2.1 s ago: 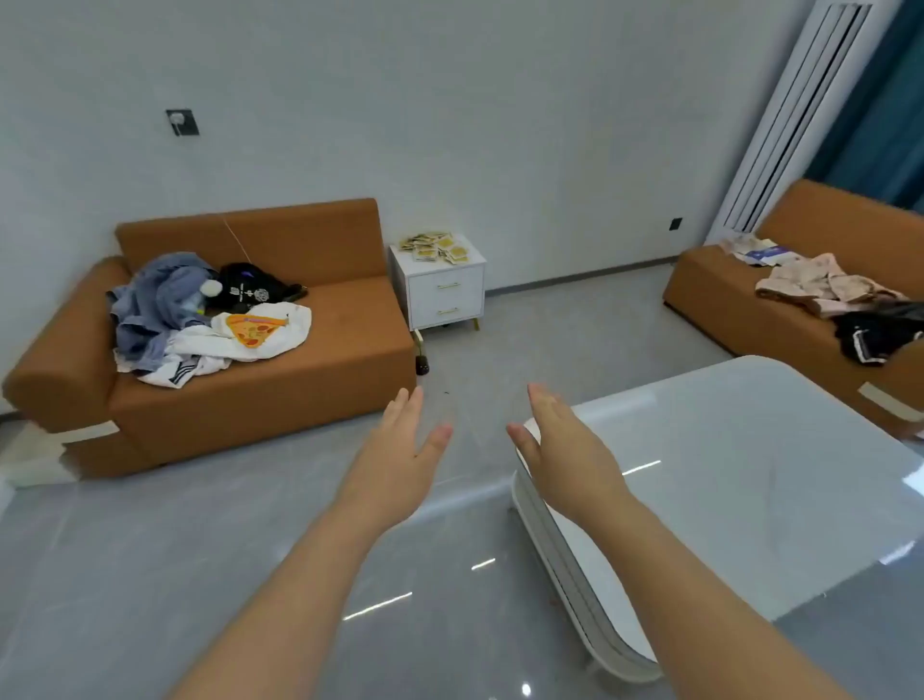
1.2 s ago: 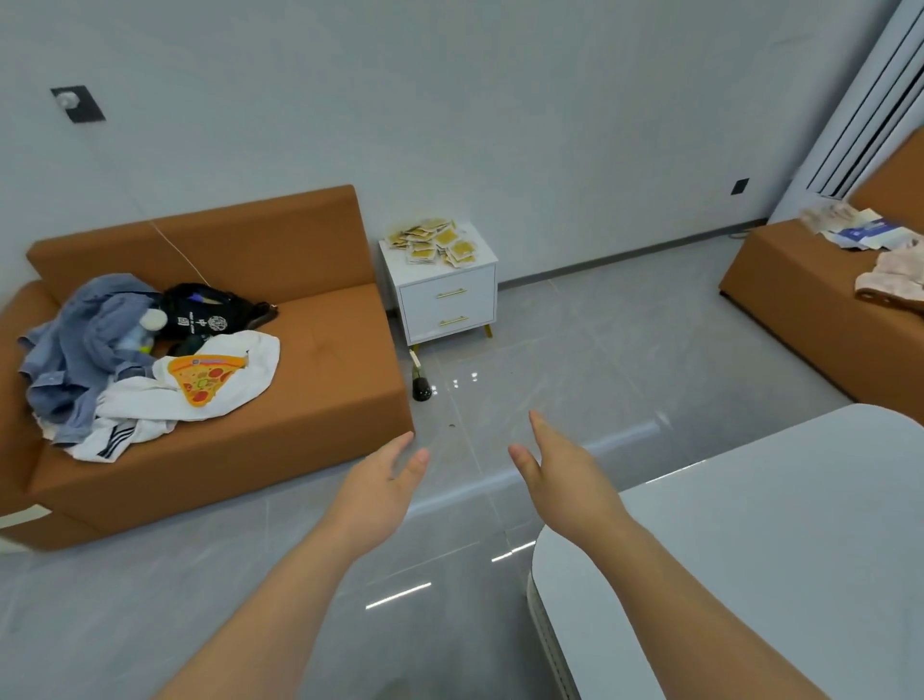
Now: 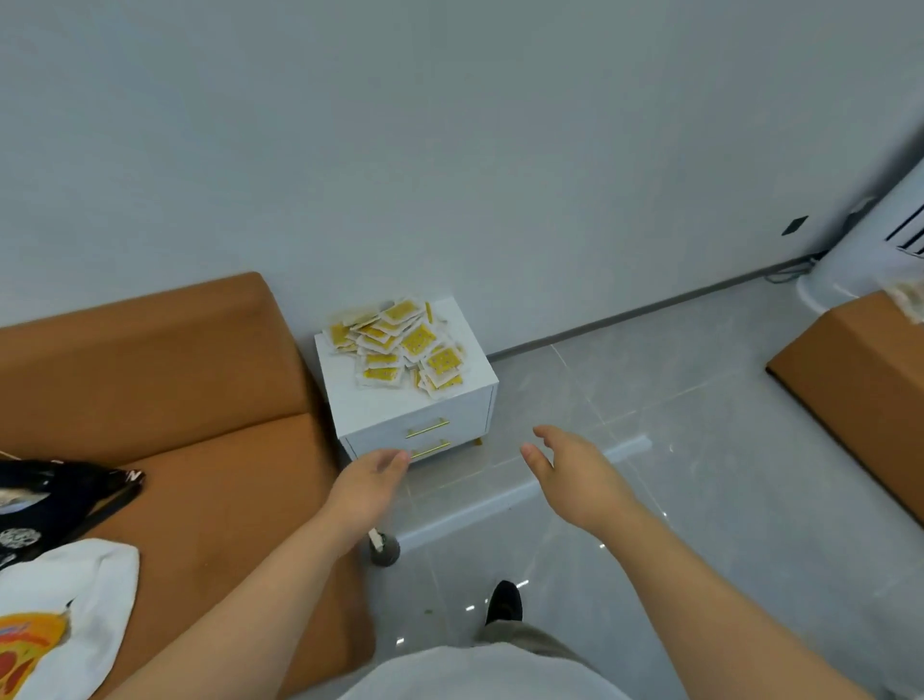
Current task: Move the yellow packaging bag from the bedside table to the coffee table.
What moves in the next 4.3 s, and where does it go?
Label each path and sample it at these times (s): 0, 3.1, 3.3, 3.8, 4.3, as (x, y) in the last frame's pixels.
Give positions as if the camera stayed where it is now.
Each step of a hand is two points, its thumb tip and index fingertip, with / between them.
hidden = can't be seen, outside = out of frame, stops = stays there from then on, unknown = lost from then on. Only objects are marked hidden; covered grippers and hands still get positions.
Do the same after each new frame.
bunch of yellow packets: hidden (358, 311) (365, 290) (414, 201) (565, 153)
bunch of yellow packets: hidden (392, 297) (401, 275) (459, 188) (618, 153)
left hand: (408, 450)/(409, 458) (341, 311)/(344, 318) (347, 291)/(349, 299) (397, 196)/(398, 205) (548, 130)/(549, 145)
right hand: (526, 443)/(537, 426) (394, 308)/(394, 311) (404, 285)/(403, 292) (459, 204)/(456, 213) (606, 170)/(598, 173)

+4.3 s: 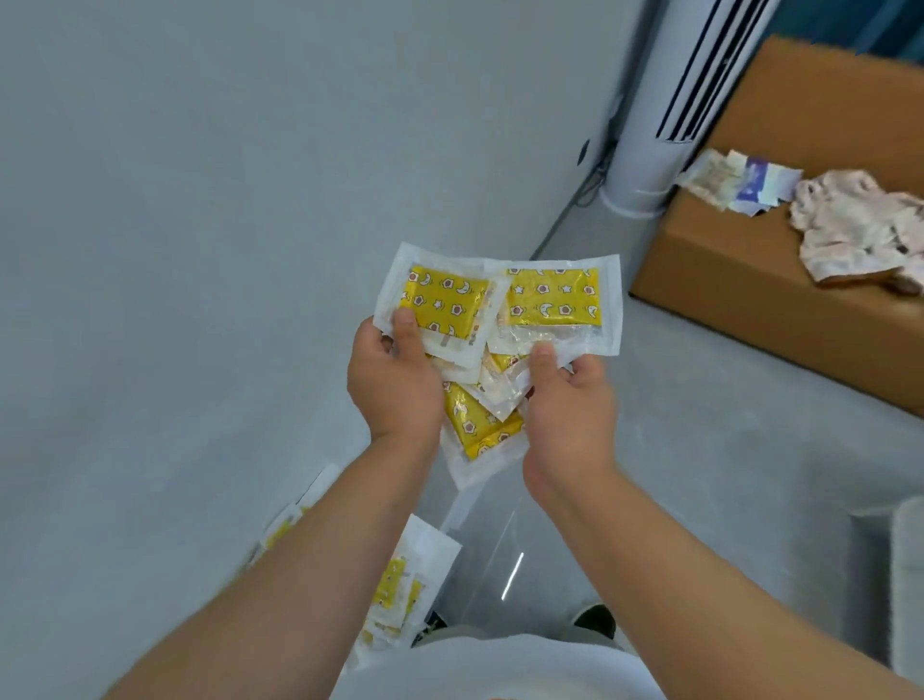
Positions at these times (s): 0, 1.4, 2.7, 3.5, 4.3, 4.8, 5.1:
bunch of yellow packets: (446, 329) outside outside outside outside outside hidden
bunch of yellow packets: (546, 310) outside outside outside outside outside hidden
left hand: (396, 306)/(409, 324) outside outside outside outside outside outside
right hand: (541, 343)/(532, 356) outside outside outside outside outside outside

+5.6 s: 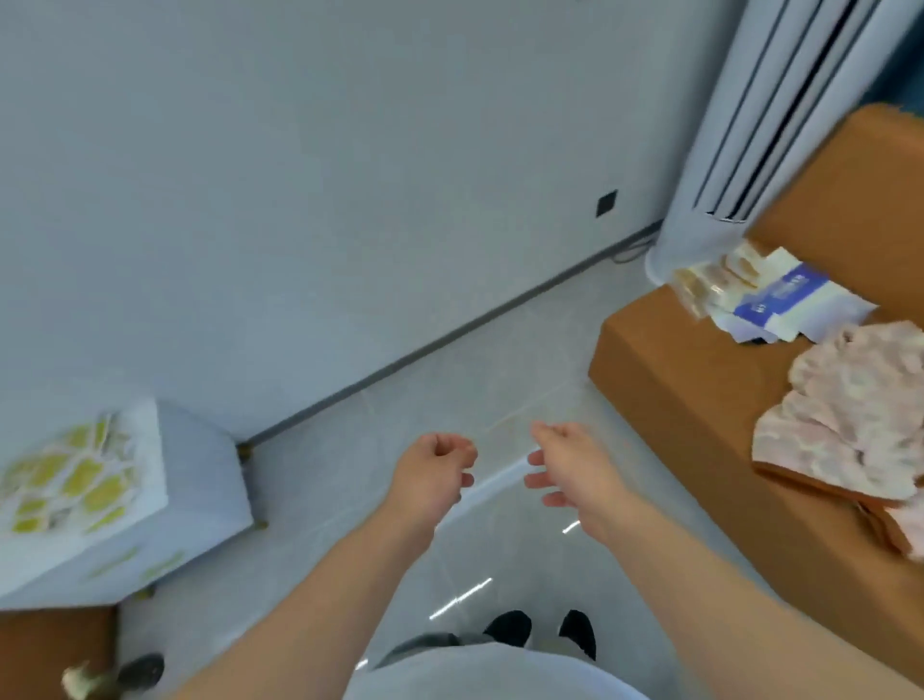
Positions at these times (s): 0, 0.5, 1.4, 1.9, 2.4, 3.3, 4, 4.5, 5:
bunch of yellow packets: hidden hidden (34, 477) (34, 477) (34, 477) (35, 477) (28, 486) (26, 490) (19, 493)
left hand: (466, 452)/(470, 447) (191, 525)/(196, 520) outside outside (7, 500)/outside (21, 485)/(11, 505) (13, 492)/(8, 511) (10, 493)/(14, 509) (7, 494)/(17, 509)
right hand: (537, 421)/(534, 437) (248, 462)/(260, 479) (33, 427)/(45, 433) (43, 458)/(74, 471) (66, 501)/(82, 529) (72, 491)/(106, 508) unknown

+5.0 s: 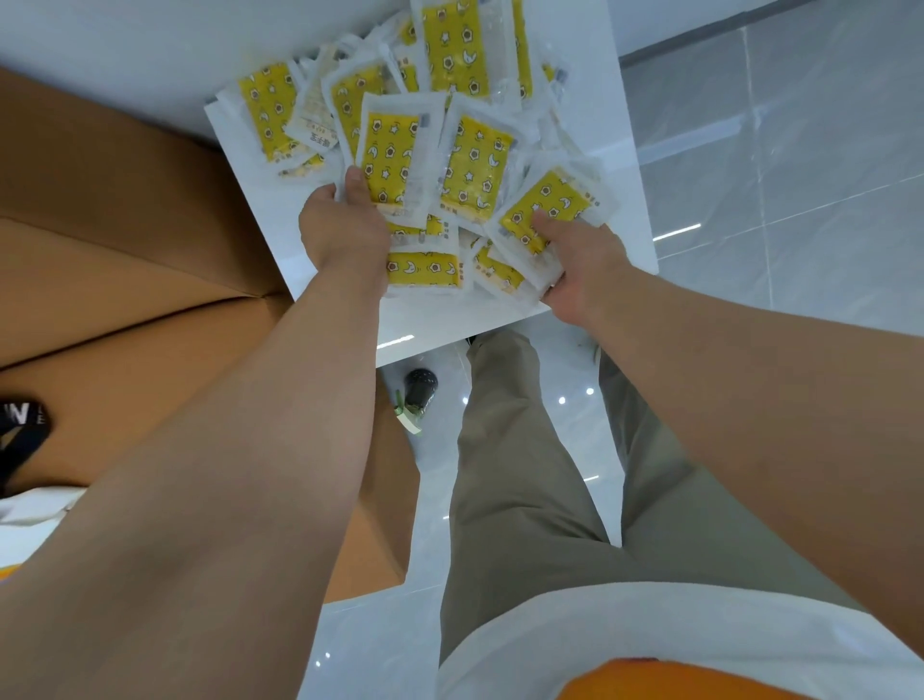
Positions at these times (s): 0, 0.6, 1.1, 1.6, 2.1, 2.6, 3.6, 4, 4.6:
bunch of yellow packets: (396, 176) (352, 210) (271, 225) (158, 227) (41, 155) hidden hidden outside outside
bunch of yellow packets: (543, 218) (554, 212) (576, 183) (565, 131) outside hidden hidden outside outside
left hand: (348, 165)/(362, 201) (290, 192)/(297, 215) (151, 196)/(193, 237) outside/(70, 225) outside unknown
right hand: (522, 221)/(542, 214) (532, 217)/(546, 209) (544, 207)/(553, 160) (523, 132)/(527, 25) (673, 51)/outside unknown

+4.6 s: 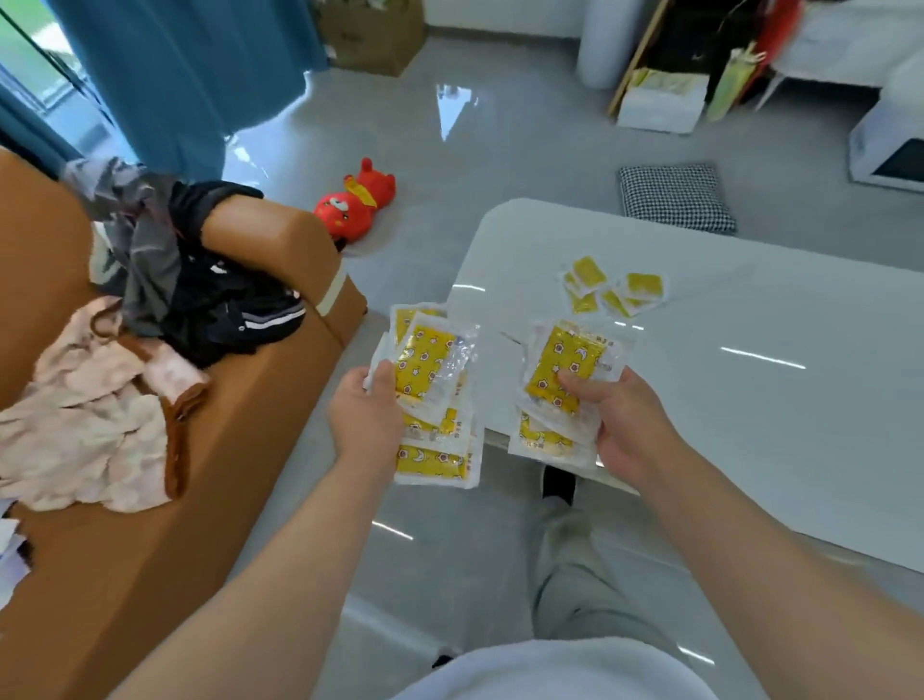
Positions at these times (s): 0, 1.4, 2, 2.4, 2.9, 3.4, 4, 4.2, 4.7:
bunch of yellow packets: (430, 390) (621, 294) (632, 279) (643, 250) hidden hidden hidden hidden hidden
bunch of yellow packets: (564, 382) (667, 314) (667, 308) (688, 261) hidden hidden hidden hidden hidden
left hand: (382, 362)/(392, 382) (600, 286)/(595, 299) (605, 275)/(589, 287) (589, 237)/(586, 261) (365, 330)/(385, 342) outside unknown
right hand: (554, 382)/(560, 358) (662, 314)/(673, 317) (661, 328)/(683, 343) (652, 263)/(666, 283) (450, 259)/(450, 272) outside unknown

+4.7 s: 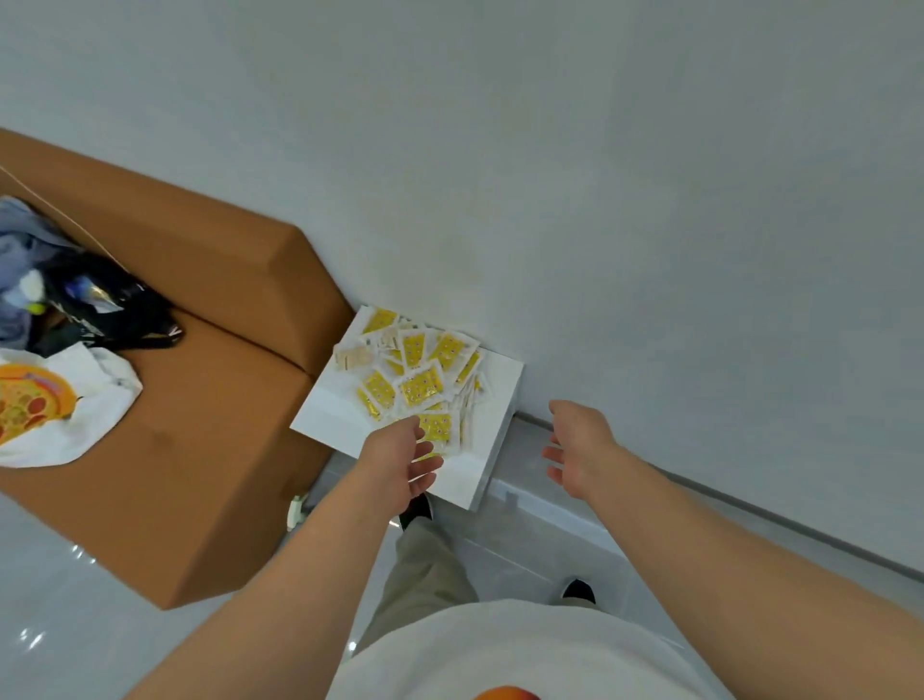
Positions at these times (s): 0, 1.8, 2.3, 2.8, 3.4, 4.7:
bunch of yellow packets: (378, 390) (378, 390) (369, 389) (379, 387) (369, 392) (354, 369)
left hand: (420, 422)/(430, 437) (340, 372)/(350, 356) (356, 385)/(352, 392) (388, 364)/(375, 392) (370, 375)/(365, 384) (358, 354)/(349, 363)

